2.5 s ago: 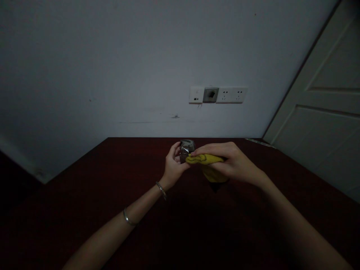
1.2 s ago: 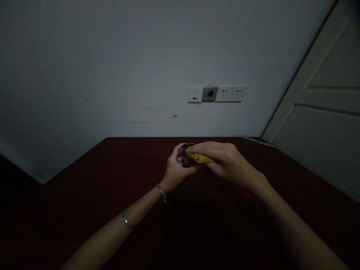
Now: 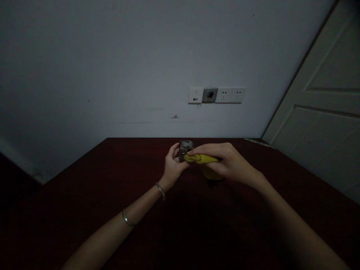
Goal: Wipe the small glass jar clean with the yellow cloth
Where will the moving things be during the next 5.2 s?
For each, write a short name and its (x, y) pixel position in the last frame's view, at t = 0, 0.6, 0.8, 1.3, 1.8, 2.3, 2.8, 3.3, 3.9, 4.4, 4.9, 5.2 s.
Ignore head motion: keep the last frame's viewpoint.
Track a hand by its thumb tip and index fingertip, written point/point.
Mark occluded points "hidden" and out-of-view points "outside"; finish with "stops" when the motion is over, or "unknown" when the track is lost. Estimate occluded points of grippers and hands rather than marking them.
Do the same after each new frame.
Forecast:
small glass jar: (186, 151) (188, 153) (186, 153) (193, 155) (192, 152) (196, 150) (194, 151) (192, 152) (191, 153) (188, 153) stops
yellow cloth: (206, 162) (207, 156) (212, 165) (207, 151) (204, 150) (209, 144) (207, 148) (207, 149) (209, 153) (211, 157) (206, 151) (210, 157)
left hand: (194, 162)/(181, 144) (196, 163)/(183, 145) (193, 162)/(181, 146) (198, 168)/(190, 148) (197, 156)/(193, 147) (203, 169)/(193, 141) (202, 169)/(189, 141) (203, 168)/(187, 141) (201, 168)/(186, 143) (198, 166)/(182, 143) stops
right hand: (202, 160)/(188, 156) (207, 156)/(192, 150) (206, 160)/(193, 155) (203, 149)/(194, 137) (194, 169)/(192, 133) (196, 160)/(200, 127) (195, 163)/(196, 129) (198, 157)/(195, 134) (204, 144)/(198, 137) (207, 145)/(200, 141) (204, 144)/(196, 137) (207, 149)/(198, 142)

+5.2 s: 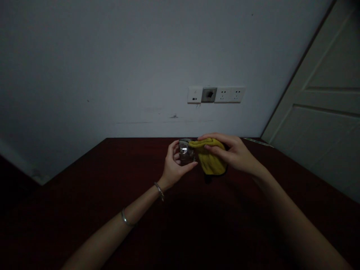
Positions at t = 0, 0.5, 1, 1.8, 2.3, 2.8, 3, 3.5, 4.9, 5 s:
small glass jar: (187, 151) (192, 157) (191, 157) (191, 155) (190, 156) (193, 157) (190, 154) (193, 157) stops
yellow cloth: (210, 155) (198, 149) (202, 158) (204, 150) (212, 153) (206, 155) (207, 159) (202, 152) (215, 156) (211, 151)
left hand: (197, 165)/(181, 142) (203, 170)/(188, 144) (205, 171)/(189, 146) (203, 166)/(185, 145) (202, 168)/(185, 148) stops
right hand: (207, 147)/(198, 141) (204, 152)/(189, 145) (200, 161)/(191, 159) (209, 153)/(193, 146) (211, 145)/(201, 139) (208, 157)/(193, 152) (205, 161)/(193, 158) (208, 155)/(191, 148) (211, 149)/(201, 142) (209, 149)/(197, 142)

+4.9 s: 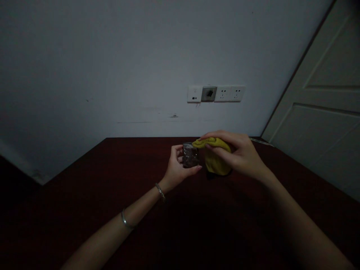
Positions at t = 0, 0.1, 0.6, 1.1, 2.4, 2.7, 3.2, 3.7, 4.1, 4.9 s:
small glass jar: (191, 155) (192, 156) (190, 152) (191, 152) (189, 152) (194, 153) (193, 151) (193, 153) (197, 151) (192, 151)
yellow cloth: (215, 155) (211, 151) (208, 156) (211, 154) (214, 150) (206, 145) (205, 148) (203, 149) (208, 148) (209, 149)
left hand: (202, 168)/(185, 149) (203, 170)/(187, 149) (201, 166)/(186, 149) (202, 164)/(185, 147) (200, 161)/(184, 149) (205, 166)/(189, 149) (203, 159)/(191, 148) (198, 155)/(194, 149) (202, 159)/(196, 144) (199, 159)/(188, 143)
right hand: (211, 148)/(201, 141) (209, 148)/(197, 141) (205, 157)/(194, 153) (208, 149)/(198, 142) (210, 141)/(203, 136) (204, 144)/(195, 135) (197, 171)/(192, 134) (195, 169)/(192, 138) (199, 167)/(195, 134) (204, 143)/(204, 133)

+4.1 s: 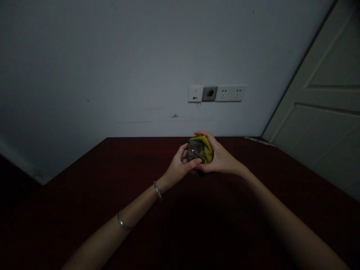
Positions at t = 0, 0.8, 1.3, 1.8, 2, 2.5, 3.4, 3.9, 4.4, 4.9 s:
small glass jar: (196, 151) (191, 152) (189, 152) (187, 152) (188, 153) (187, 152) (185, 153) (191, 159) (189, 159) (193, 161)
yellow cloth: (206, 149) (208, 150) (210, 149) (209, 155) (211, 152) (211, 155) (216, 159) (205, 153) (215, 164) (204, 154)
left hand: (201, 160)/(195, 144) (197, 160)/(188, 143) (195, 159)/(185, 144) (193, 160)/(183, 144) (194, 161)/(184, 144) (194, 161)/(183, 144) (192, 162)/(180, 145) (201, 171)/(188, 148) (200, 172)/(189, 149) (204, 175)/(192, 150)
right hand: (197, 168)/(194, 135) (203, 144)/(203, 134) (207, 141)/(205, 132) (204, 146)/(201, 136) (206, 142)/(203, 134) (205, 145)/(201, 137) (206, 147)/(200, 138) (203, 154)/(192, 147) (204, 159)/(196, 156) (206, 155)/(192, 152)

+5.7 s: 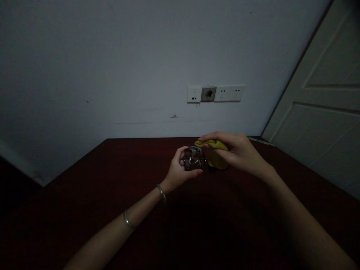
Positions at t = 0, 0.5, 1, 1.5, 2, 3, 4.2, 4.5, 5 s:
small glass jar: (193, 158) (193, 155) (190, 152) (192, 151) (190, 150) (191, 151) (191, 148) (190, 148) (194, 150)
yellow cloth: (215, 152) (209, 153) (210, 158) (210, 151) (205, 149) (207, 149) (209, 148) (212, 154) (209, 148)
left hand: (203, 172)/(190, 149) (201, 164)/(190, 146) (197, 160)/(188, 146) (199, 161)/(188, 145) (197, 158)/(187, 143) (201, 161)/(189, 143) (197, 155)/(190, 143) (195, 153)/(189, 144) (199, 157)/(193, 147)
right hand: (211, 149)/(199, 144) (210, 153)/(194, 146) (206, 156)/(195, 153) (208, 149)/(197, 137) (202, 158)/(190, 141) (202, 152)/(192, 140) (207, 148)/(196, 139) (210, 142)/(201, 140) (204, 141)/(196, 133)

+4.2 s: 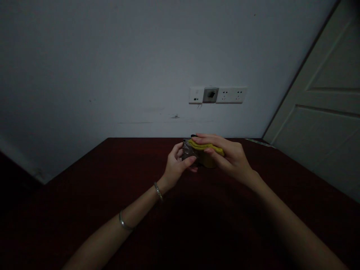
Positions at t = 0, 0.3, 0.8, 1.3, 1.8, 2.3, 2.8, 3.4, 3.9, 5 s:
small glass jar: (190, 151) (189, 150) (193, 153) (192, 152) (192, 152) (194, 152) (192, 151) (193, 157) stops
left hand: (195, 157)/(189, 145) (194, 155)/(188, 146) (197, 159)/(192, 149) (196, 153)/(191, 147) (201, 159)/(195, 146) (204, 176)/(189, 136) (203, 168)/(187, 138) (205, 175)/(190, 139) (205, 174)/(192, 142) (202, 173)/(188, 145)
right hand: (205, 151)/(195, 142) (208, 146)/(199, 143) (203, 144)/(195, 135) (193, 172)/(196, 127) (194, 169)/(195, 128) (195, 164)/(198, 126) (202, 139)/(195, 133) (199, 146)/(192, 136) (196, 157)/(190, 142) (200, 145)/(196, 141)

